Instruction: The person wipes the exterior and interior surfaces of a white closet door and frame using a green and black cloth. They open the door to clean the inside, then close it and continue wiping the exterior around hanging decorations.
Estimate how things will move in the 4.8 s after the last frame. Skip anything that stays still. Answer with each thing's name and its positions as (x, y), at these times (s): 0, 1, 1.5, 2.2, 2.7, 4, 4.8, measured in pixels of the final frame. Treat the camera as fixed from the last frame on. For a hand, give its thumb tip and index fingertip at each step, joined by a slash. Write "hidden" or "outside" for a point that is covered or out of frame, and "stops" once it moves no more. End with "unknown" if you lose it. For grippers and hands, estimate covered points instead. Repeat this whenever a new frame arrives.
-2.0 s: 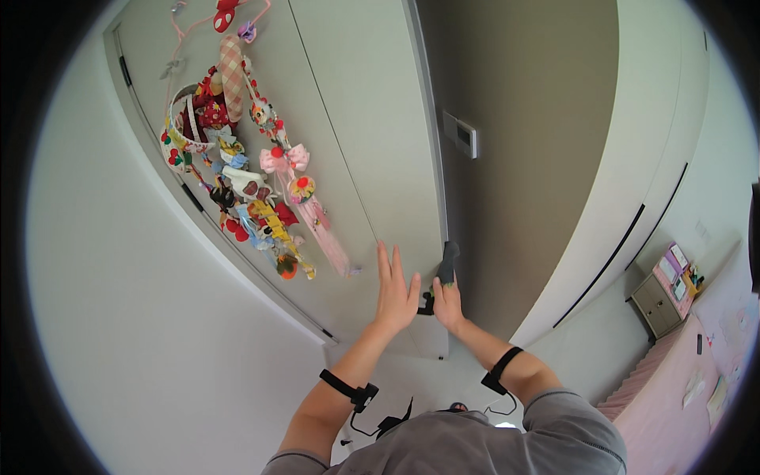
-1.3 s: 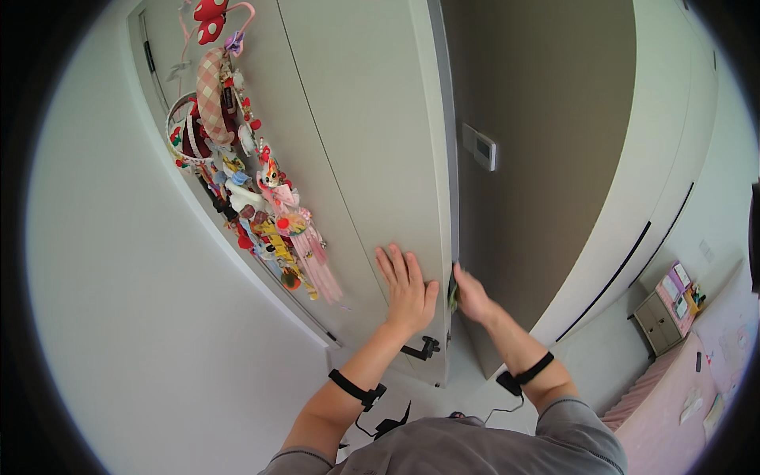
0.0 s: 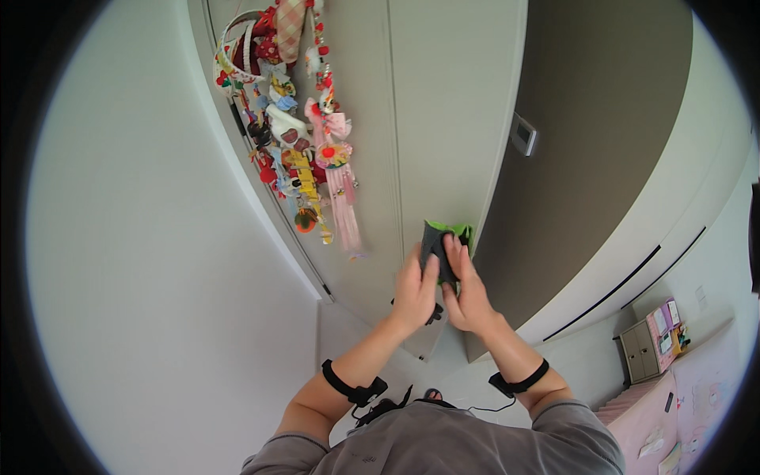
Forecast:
green and black cloth: (445, 247) (425, 286) (430, 293) (407, 285) (429, 273) (436, 273) (425, 280)
white door with black handle: (398, 172) (390, 216) (385, 224) (387, 208) (386, 210) (387, 219) (388, 229)
left hand: (434, 259)/(437, 242) (446, 287)/(427, 283) (449, 288)/(435, 287) (425, 281)/(416, 279) (455, 288)/(436, 272) (440, 297)/(444, 273) (464, 287)/(431, 278)
right hand: (449, 282)/(460, 242) (485, 229)/(488, 203) (472, 236)/(486, 202) (471, 248)/(488, 209) (478, 248)/(492, 210) (485, 248)/(485, 206) (485, 246)/(479, 206)

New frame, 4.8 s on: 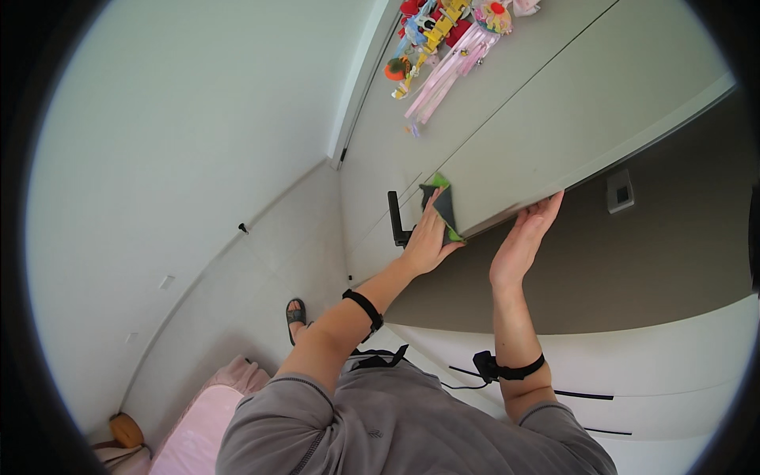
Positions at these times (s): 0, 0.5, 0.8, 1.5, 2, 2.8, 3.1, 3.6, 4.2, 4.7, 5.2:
green and black cloth: (441, 207) (460, 186) (484, 168) (509, 159) (620, 90) (559, 132) (431, 180) (422, 206) (444, 156) (420, 176) (433, 210)
white door with black handle: (477, 119) (482, 106) (491, 97) (499, 85) (525, 74) (499, 93) (495, 96) (487, 112) (494, 111) (492, 120) (482, 128)
left hand: (463, 247)/(448, 210) (484, 233)/(466, 207) (507, 217)/(497, 178) (519, 204)/(528, 153) (620, 158)/(631, 90) (554, 183)/(572, 137) (447, 194)/(437, 161) (425, 185)/(413, 188) (444, 153)/(433, 148) (424, 155)/(418, 152) (427, 203)/(436, 204)
right hand: (542, 215)/(558, 189) (546, 216)/(553, 186) (553, 220)/(548, 185) (549, 225)/(544, 189) (541, 230)/(539, 193) (535, 235)/(549, 201) (535, 230)/(555, 200) (521, 220)/(556, 198) (527, 209)/(559, 192) (513, 200)/(561, 212) (416, 213)/(441, 217)

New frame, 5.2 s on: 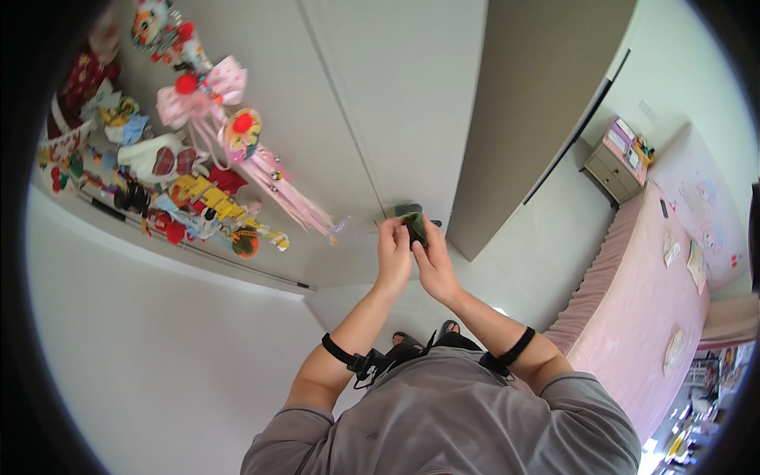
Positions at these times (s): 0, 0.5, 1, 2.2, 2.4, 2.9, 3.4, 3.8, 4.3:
green and black cloth: (412, 224) (420, 226) (402, 222) (405, 203) (407, 217) (400, 221) (405, 199) (406, 219) (388, 233)
white door with black handle: (327, 154) (294, 159) (309, 140) (330, 189) (334, 192) (344, 203) (354, 210) (360, 214) (362, 218)
left hand: (403, 229)/(404, 219) (386, 245)/(394, 227) (381, 235)/(392, 219) (383, 197)/(384, 193) (384, 194)/(385, 190) (386, 191)/(385, 186) stops
right hand: (416, 244)/(422, 219) (422, 237)/(430, 232) (394, 229)/(396, 237) (392, 207)/(405, 200) (401, 210)/(409, 207) (395, 216)/(400, 212) (389, 206)/(404, 197) (398, 212)/(403, 212) (383, 226)/(387, 226)

